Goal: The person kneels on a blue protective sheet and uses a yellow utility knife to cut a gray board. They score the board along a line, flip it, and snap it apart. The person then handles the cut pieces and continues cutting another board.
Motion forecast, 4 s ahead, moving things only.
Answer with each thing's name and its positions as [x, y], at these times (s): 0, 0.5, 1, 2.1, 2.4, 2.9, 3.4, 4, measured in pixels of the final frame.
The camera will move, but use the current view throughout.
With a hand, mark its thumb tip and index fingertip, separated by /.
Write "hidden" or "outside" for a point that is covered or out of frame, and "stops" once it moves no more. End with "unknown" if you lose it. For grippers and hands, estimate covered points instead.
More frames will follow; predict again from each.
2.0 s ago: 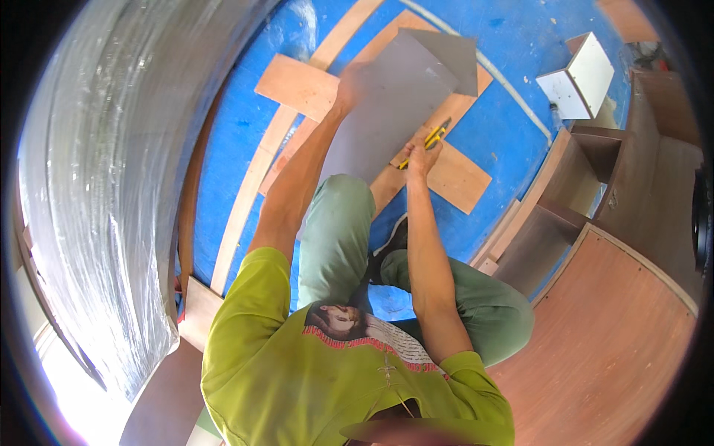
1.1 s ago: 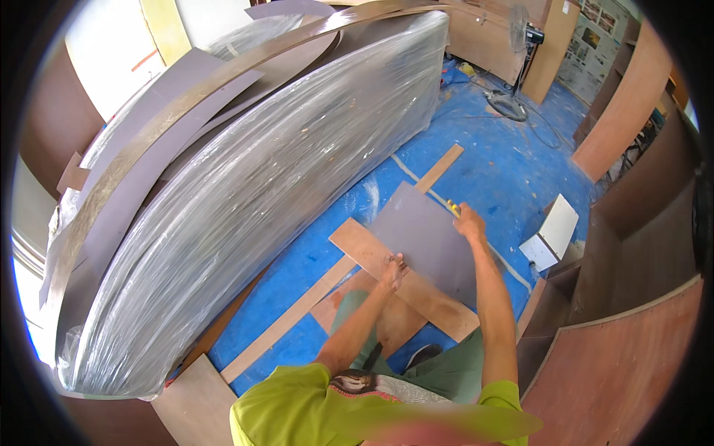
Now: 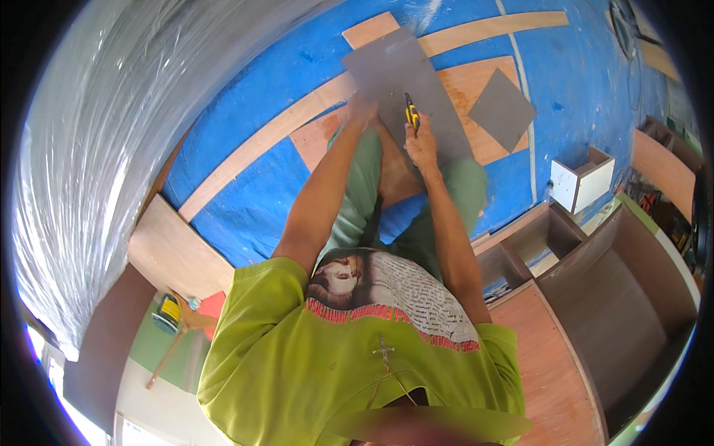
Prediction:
yellow utility knife: [413, 116] [394, 130] [391, 130] [388, 130] stops
right hand: [409, 123]/[417, 116] [389, 128]/[390, 126] [388, 127]/[388, 124] [385, 128]/[386, 125] stops

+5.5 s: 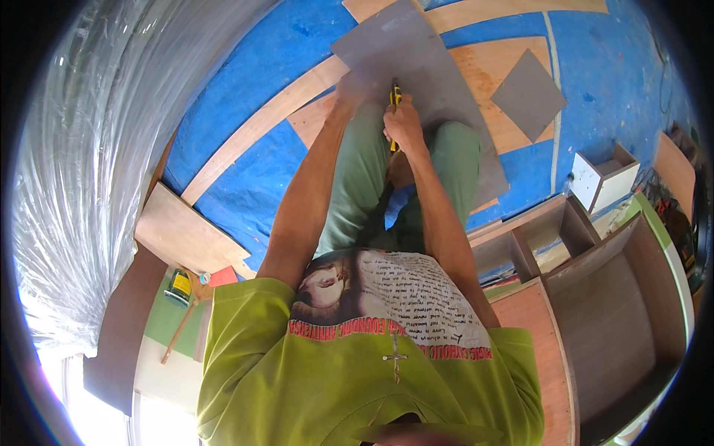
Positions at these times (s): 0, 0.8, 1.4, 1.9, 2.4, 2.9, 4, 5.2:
right hand: [378, 118]/[381, 120] [390, 108]/[391, 104] [386, 105]/[387, 102] [385, 105]/[387, 103] [388, 102]/[390, 101] [399, 112]/[397, 110] [390, 100]/[392, 100] [392, 107]/[393, 107]

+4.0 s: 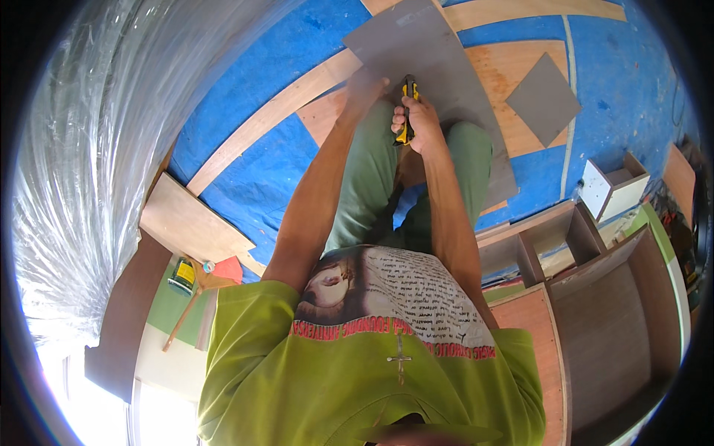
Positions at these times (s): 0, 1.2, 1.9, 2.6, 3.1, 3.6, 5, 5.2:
yellow utility knife: [408, 104] [411, 110] [405, 105] [417, 102] [415, 100] [422, 108] [424, 91] [423, 92]
right hand: [404, 97]/[405, 97] [405, 104]/[406, 105] [401, 94]/[400, 95] [412, 106]/[421, 96] [411, 112]/[421, 98] [417, 107]/[418, 101] [422, 104]/[429, 88] [423, 108]/[430, 88]

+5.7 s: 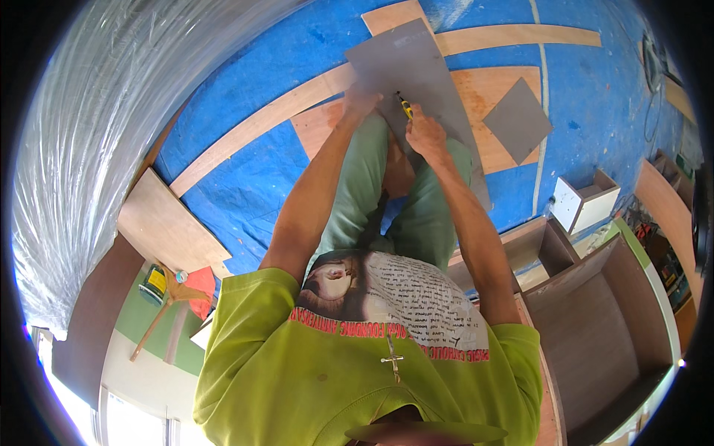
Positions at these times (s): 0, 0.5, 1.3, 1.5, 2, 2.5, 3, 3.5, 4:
right hand: [410, 125]/[413, 107] [409, 122]/[411, 105] [406, 121]/[410, 115] [404, 119]/[406, 116] [407, 123]/[411, 112] [400, 117]/[401, 114] [410, 118]/[413, 113] [397, 119]/[398, 117] [397, 122]/[398, 119]

